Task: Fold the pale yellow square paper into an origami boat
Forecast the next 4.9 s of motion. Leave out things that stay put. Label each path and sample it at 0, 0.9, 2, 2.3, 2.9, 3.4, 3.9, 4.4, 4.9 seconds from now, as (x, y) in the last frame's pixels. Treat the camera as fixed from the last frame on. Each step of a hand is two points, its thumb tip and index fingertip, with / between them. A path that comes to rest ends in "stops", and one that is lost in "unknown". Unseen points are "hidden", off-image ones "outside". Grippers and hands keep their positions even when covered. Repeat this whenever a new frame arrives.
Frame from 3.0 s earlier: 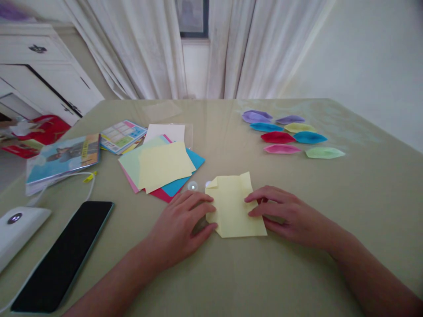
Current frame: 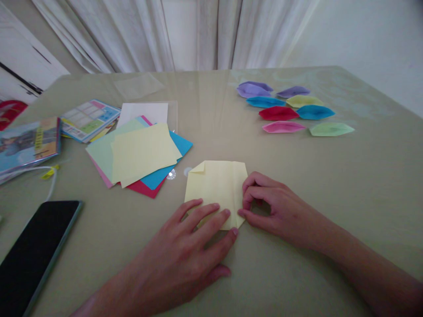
pale yellow creased origami paper: (215, 193) (216, 193) (216, 193) (217, 193) (217, 193) (218, 193) (218, 193) (213, 194) (207, 190)
left hand: (227, 262)/(236, 235) (227, 262)/(237, 236) (228, 258)/(245, 230) (226, 255)/(245, 229) (226, 259)/(241, 239) (224, 260)/(243, 231) (223, 260)/(245, 230) (208, 236)/(213, 238) (209, 230)/(218, 216)
right hand: (242, 210)/(249, 213) (242, 208)/(250, 213) (245, 207)/(250, 209) (248, 212)/(255, 204) (249, 211)/(253, 208) (238, 229)/(249, 208) (260, 202)/(258, 205) (253, 197)/(239, 181) (248, 201)/(238, 196)

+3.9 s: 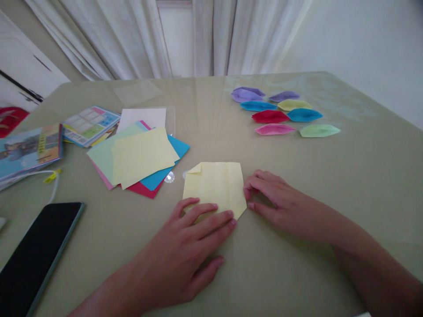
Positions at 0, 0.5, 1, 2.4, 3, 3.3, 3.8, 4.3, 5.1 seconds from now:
pale yellow creased origami paper: (214, 193) (209, 193) (203, 190) (217, 202) stops
left hand: (219, 255)/(239, 226) (204, 233)/(209, 235) (205, 227)/(214, 214) (207, 241)/(211, 230) (205, 231)/(213, 236) (208, 228)/(208, 230) stops
right hand: (253, 200)/(252, 202) (247, 195)/(233, 180) (241, 199)/(233, 195) (236, 216)/(226, 207) (232, 235)/(225, 237) (233, 237)/(223, 238) (232, 246)/(220, 242) (232, 246)/(222, 245) (238, 243)/(231, 246)

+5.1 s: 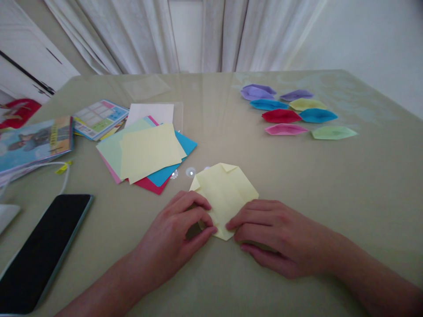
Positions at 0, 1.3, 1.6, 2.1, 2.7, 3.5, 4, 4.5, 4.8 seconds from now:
left hand: (211, 226)/(212, 228) (215, 226)/(215, 219) (215, 226)/(217, 216) (210, 226)/(219, 217) (208, 217)/(219, 214) (202, 217)/(218, 214) (179, 205)/(209, 199) (197, 191)/(202, 190) (195, 184)/(195, 191)
right hand: (245, 245)/(237, 247) (240, 256)/(226, 250) (240, 255)/(225, 249) (236, 257)/(225, 247) (237, 256)/(233, 253) (235, 257)/(231, 251) (232, 254)/(236, 245) (228, 234)/(228, 234) (250, 203)/(246, 210)

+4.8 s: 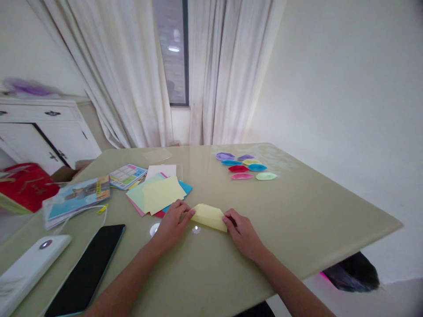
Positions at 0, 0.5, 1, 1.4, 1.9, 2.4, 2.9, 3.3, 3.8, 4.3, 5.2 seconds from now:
pale yellow creased origami paper: (209, 217) (208, 211) (205, 215) (202, 208) (203, 207) (202, 207) (200, 208) (201, 211) (202, 213) (205, 220) (197, 200)
left hand: (194, 209)/(192, 217) (193, 211)/(190, 218) (193, 216)/(192, 215) (190, 208)/(188, 211) (192, 207)/(191, 212) (189, 206)/(188, 209) (185, 202)/(186, 208) (187, 208)/(187, 221) (194, 209)/(194, 220) (213, 228)/(209, 237) (186, 203)/(172, 189)
right hand: (225, 217)/(224, 224) (213, 206)/(217, 208) (213, 203)/(215, 206) (212, 198)/(217, 201) (214, 196)/(215, 199) (214, 195)/(213, 197) (213, 198)/(211, 204) (213, 197)/(211, 199) (213, 196)/(212, 201) (209, 205)/(199, 215) (209, 201)/(204, 221)

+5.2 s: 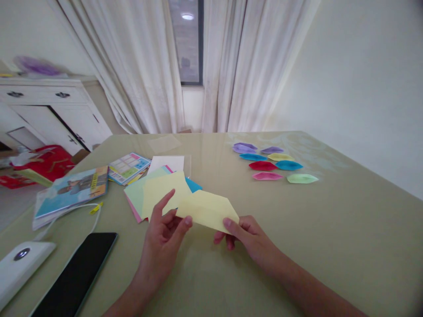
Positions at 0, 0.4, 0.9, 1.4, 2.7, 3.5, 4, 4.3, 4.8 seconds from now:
pale yellow creased origami paper: (208, 211) (202, 221) (195, 213) (194, 216) stops
left hand: (191, 216)/(174, 192) (212, 251)/(210, 226) (209, 244)/(208, 245) (208, 245)/(206, 242) (207, 242)/(202, 236) stops
right hand: (223, 217)/(215, 241) (222, 226)/(226, 221) (226, 241)/(217, 233) (219, 250)/(218, 249) (217, 245)/(224, 239) (221, 236)/(223, 230) (217, 243)/(221, 231) (216, 244)/(217, 235) (214, 245)/(218, 259)

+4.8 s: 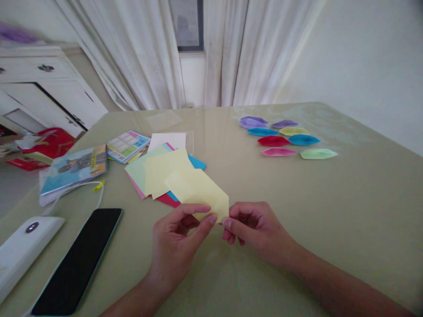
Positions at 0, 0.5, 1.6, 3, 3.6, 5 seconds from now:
pale yellow creased origami paper: (199, 194) (191, 188) (200, 193) (220, 195) (224, 200) (223, 191)
left hand: (214, 217)/(207, 210) (210, 210)/(202, 205) (218, 218)/(208, 205) (190, 194)/(196, 180) (209, 209)/(207, 197) (217, 219)/(221, 208)
right hand: (221, 220)/(226, 234) (224, 222)/(221, 224) (220, 220)/(227, 241) (246, 180)/(251, 196) (238, 185)/(244, 173) (228, 219)/(232, 223)

